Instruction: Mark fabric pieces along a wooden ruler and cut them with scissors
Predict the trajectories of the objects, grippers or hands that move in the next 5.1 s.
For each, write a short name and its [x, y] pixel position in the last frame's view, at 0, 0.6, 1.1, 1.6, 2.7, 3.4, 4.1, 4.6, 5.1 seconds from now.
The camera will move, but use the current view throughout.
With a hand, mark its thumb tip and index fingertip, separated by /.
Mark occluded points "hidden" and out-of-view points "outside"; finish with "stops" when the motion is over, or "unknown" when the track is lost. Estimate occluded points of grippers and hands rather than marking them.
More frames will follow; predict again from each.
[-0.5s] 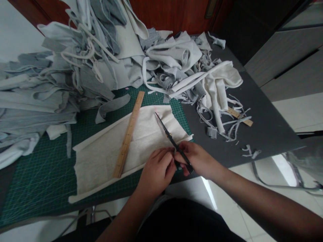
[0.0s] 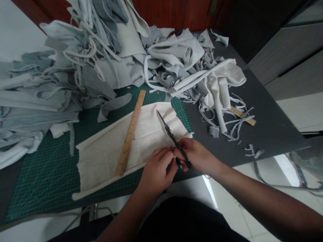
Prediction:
black scissors: [174, 141] [172, 137] [172, 134] [171, 133] [178, 136] [175, 135] [172, 132] [171, 129] [170, 127]
left hand: [174, 160]/[177, 164] [174, 161]/[179, 163] [172, 159]/[177, 156] [170, 160]/[178, 154] [167, 137]/[166, 125] [162, 126]/[164, 125] [160, 125]/[163, 124] [159, 126]/[163, 126] [159, 129]/[163, 128]
right hand: [174, 155]/[177, 155] [170, 151]/[176, 150] [171, 147]/[177, 149] [168, 144]/[175, 147] [175, 147]/[182, 151] [173, 146]/[180, 150] [166, 141]/[174, 143] [163, 138]/[171, 140] [161, 134]/[168, 136]

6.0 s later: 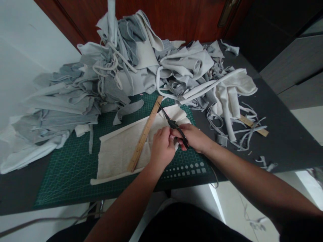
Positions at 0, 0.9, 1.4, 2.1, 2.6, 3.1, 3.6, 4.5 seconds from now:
black scissors: [176, 128] [175, 124] [192, 152] [198, 143] [195, 142] [200, 147] stops
wooden ruler: [145, 133] [145, 133] [138, 131] [128, 133] [125, 133] [123, 137] stops
large cream fabric piece: [136, 144] [134, 146] [127, 150] [121, 159] [115, 158] stops
left hand: [170, 137]/[173, 138] [171, 141]/[175, 132] [159, 133]/[158, 123] [129, 136]/[129, 130] [127, 137]/[126, 135] stops
right hand: [169, 134]/[175, 137] [169, 131]/[176, 135] [190, 165]/[198, 162] [209, 162]/[209, 159] [204, 154]/[201, 151] [157, 100]/[155, 98] [157, 93]/[155, 95] [143, 99]/[139, 102]

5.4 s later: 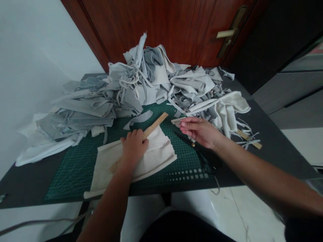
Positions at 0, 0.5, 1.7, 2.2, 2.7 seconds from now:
wooden ruler: [141, 138] [147, 128] [121, 131] [133, 132] [134, 132]
large cream fabric piece: [132, 157] [151, 154] [231, 74] [207, 89] [205, 93]
left hand: [143, 140]/[143, 137] [144, 133]/[146, 131] [127, 134]/[127, 132] [137, 126]/[135, 126] [68, 113]/[55, 102]
right hand: [180, 125]/[181, 121] [187, 147]/[186, 147] [240, 60]/[235, 57] [199, 94]/[204, 90] [183, 105]/[184, 102]

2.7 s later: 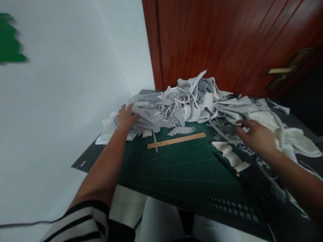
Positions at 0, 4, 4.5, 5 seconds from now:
left hand: [138, 115]/[133, 106] [136, 165]/[147, 163] [156, 148]/[158, 138] [159, 140]/[156, 143]
right hand: [234, 128]/[232, 125] [266, 192]/[262, 204] [228, 211]/[229, 217] [231, 216]/[226, 213]

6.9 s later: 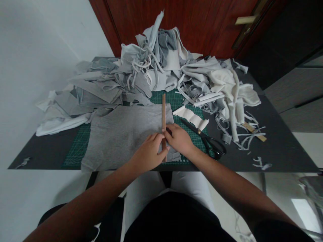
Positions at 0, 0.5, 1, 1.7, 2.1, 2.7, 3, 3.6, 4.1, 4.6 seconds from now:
gray fabric panel: [131, 136] [134, 135] [137, 132] [135, 125] stops
small pink tailor's chalk: hidden hidden hidden hidden [172, 110] [167, 101] stops
left hand: [165, 147]/[167, 142] [157, 131]/[155, 119] [166, 124]/[166, 112] [167, 117]/[168, 107] [166, 115]/[167, 106] stops
right hand: [164, 131]/[164, 129] [166, 137]/[168, 128] [173, 127]/[173, 118] [177, 121]/[173, 115] [176, 113]/[171, 110] [167, 101]/[166, 101] stops

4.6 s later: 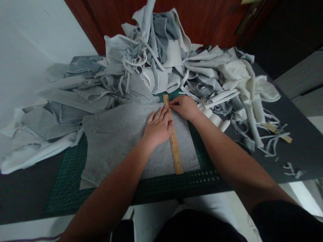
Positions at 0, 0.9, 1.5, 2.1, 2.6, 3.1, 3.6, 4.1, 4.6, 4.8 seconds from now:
small pink tailor's chalk: [170, 105] [170, 105] [170, 104] [168, 104] [168, 104] [169, 105] [170, 110] [173, 125] [177, 139] [178, 142]
left hand: [172, 122]/[170, 110] [172, 122]/[169, 109] [172, 122]/[169, 109] [173, 125]/[169, 110] [173, 125]/[169, 110] [173, 125]/[169, 111] [171, 128]/[169, 110] [172, 130]/[171, 122] [173, 139]/[170, 120] [175, 139]/[170, 120]
right hand: [171, 106]/[169, 106] [172, 104]/[173, 104] [170, 103]/[168, 103] [171, 102]/[169, 103] [171, 101]/[170, 101] [170, 105]/[171, 104] [172, 109]/[172, 112] [177, 124]/[174, 124] [179, 139]/[177, 139] [180, 143]/[178, 144]

